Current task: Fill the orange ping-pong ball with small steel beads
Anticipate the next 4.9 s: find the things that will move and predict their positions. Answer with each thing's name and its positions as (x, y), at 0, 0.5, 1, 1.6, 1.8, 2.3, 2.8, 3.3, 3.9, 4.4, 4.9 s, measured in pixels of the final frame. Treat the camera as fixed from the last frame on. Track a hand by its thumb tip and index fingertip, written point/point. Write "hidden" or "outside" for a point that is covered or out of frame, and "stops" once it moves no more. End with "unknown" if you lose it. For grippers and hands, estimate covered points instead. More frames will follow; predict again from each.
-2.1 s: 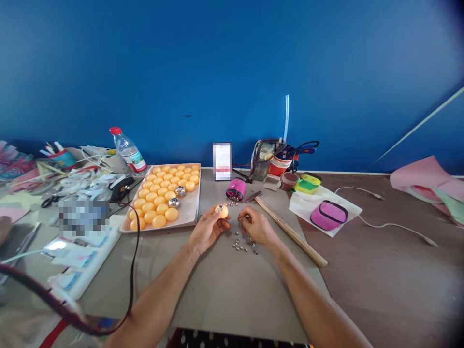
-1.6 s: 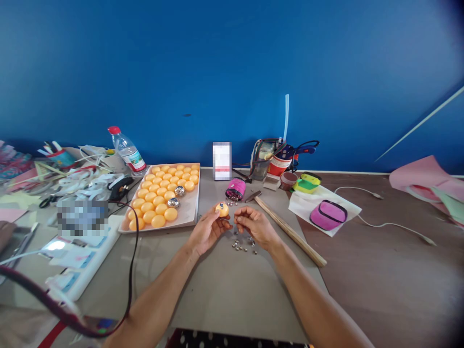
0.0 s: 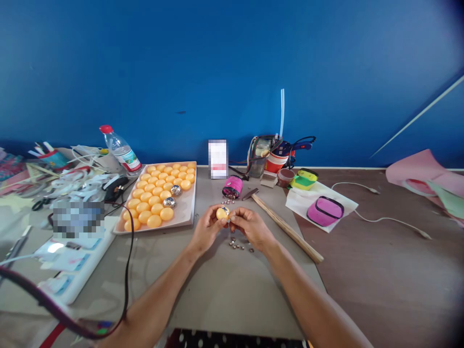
left hand: (227, 219)/(224, 209) (229, 221)/(225, 210) (228, 220)/(225, 210) (228, 221)/(224, 209) (226, 218)/(225, 208) (228, 219)/(225, 209) (227, 218)/(227, 209) (225, 216)/(223, 207) (226, 218)/(226, 209) (220, 212)/(222, 206) (222, 213)/(224, 207)
right hand: (230, 218)/(231, 219) (231, 219)/(233, 221) (229, 218)/(232, 220) (227, 218)/(233, 219) (232, 216)/(236, 218) (233, 216)/(237, 218) (229, 219)/(232, 217) (229, 218)/(231, 217) (228, 218)/(233, 219) (238, 227)/(233, 227) (239, 224)/(233, 225)

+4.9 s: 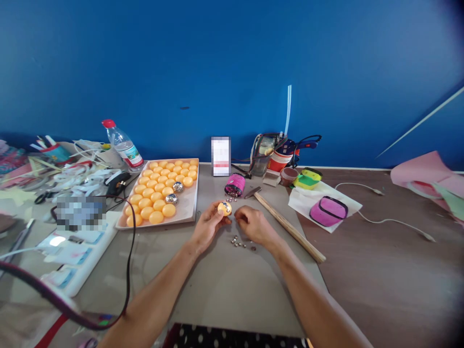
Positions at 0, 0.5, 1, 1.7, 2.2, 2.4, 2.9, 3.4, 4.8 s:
right hand: (241, 222)/(235, 222) (237, 213)/(237, 211) (233, 216)/(234, 214) (232, 216)/(234, 216) (232, 216)/(234, 216) (232, 216)/(233, 216) (232, 217)/(233, 216) (231, 216)/(236, 215) (238, 212)/(241, 212)

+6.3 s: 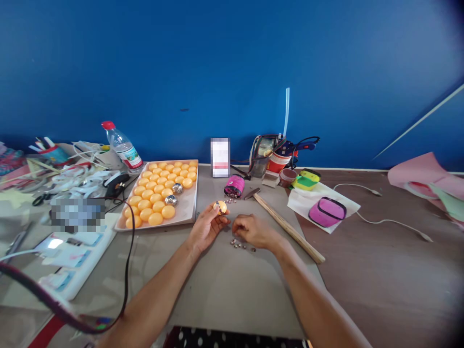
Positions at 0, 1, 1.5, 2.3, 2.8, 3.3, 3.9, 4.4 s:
left hand: (219, 207)/(222, 206) (227, 212)/(230, 208) (227, 213)/(230, 210) (229, 214)/(228, 209) (228, 213)/(229, 209) (229, 213)/(231, 210) (229, 215)/(227, 207) (226, 213)/(223, 201)
right hand: (239, 233)/(234, 235) (234, 215)/(234, 214) (232, 217)/(233, 216) (232, 217)/(234, 217) (237, 212)/(242, 214) (233, 215)/(236, 211) (239, 210)/(239, 209) (239, 237)/(231, 236)

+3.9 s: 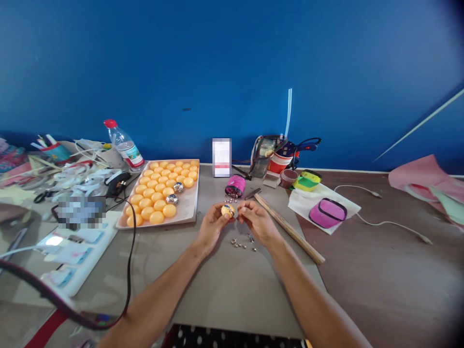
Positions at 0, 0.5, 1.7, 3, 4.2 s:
orange ping-pong ball with a few steel studs: (228, 211) (223, 208) (224, 208) (232, 221) (232, 221)
left hand: (230, 214)/(229, 206) (228, 213)/(224, 201) (228, 213)/(225, 202) (194, 199)/(194, 188) (184, 191)/(184, 185)
right hand: (240, 209)/(240, 209) (239, 236)/(232, 235) (241, 217)/(239, 220) (242, 215)/(237, 216) (240, 216)/(236, 217)

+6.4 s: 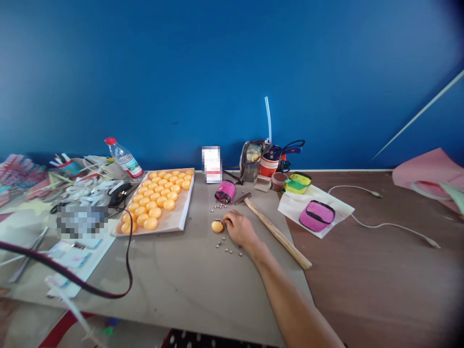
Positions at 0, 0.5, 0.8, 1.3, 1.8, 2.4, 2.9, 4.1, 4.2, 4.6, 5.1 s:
orange ping-pong ball with a few steel studs: (218, 226) (218, 226) (218, 226) (218, 226) (208, 203) (212, 206) (210, 207) (214, 210) stops
right hand: (228, 221)/(224, 223) (228, 221)/(224, 223) (228, 221)/(224, 223) (230, 219)/(225, 220) (234, 213)/(228, 212) (231, 216)/(228, 218) (232, 210)/(233, 211) (225, 215)/(228, 215) stops

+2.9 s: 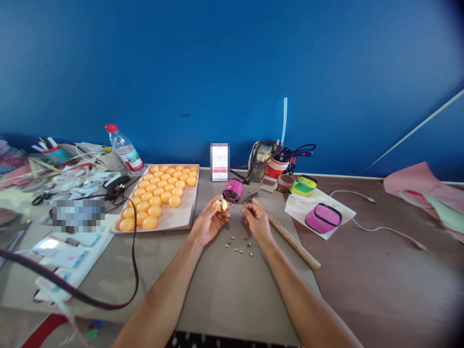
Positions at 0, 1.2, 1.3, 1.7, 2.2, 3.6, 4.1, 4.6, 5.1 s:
orange ping-pong ball with a few steel studs: (221, 205) (226, 208) (226, 208) (228, 209) (229, 210) stops
left hand: (218, 204)/(222, 197) (227, 212)/(227, 200) (227, 212)/(227, 199) (229, 213)/(229, 202) (231, 215)/(230, 202) stops
right hand: (242, 209)/(243, 210) (239, 214)/(241, 214) (239, 214)/(241, 215) (237, 214)/(239, 216) stops

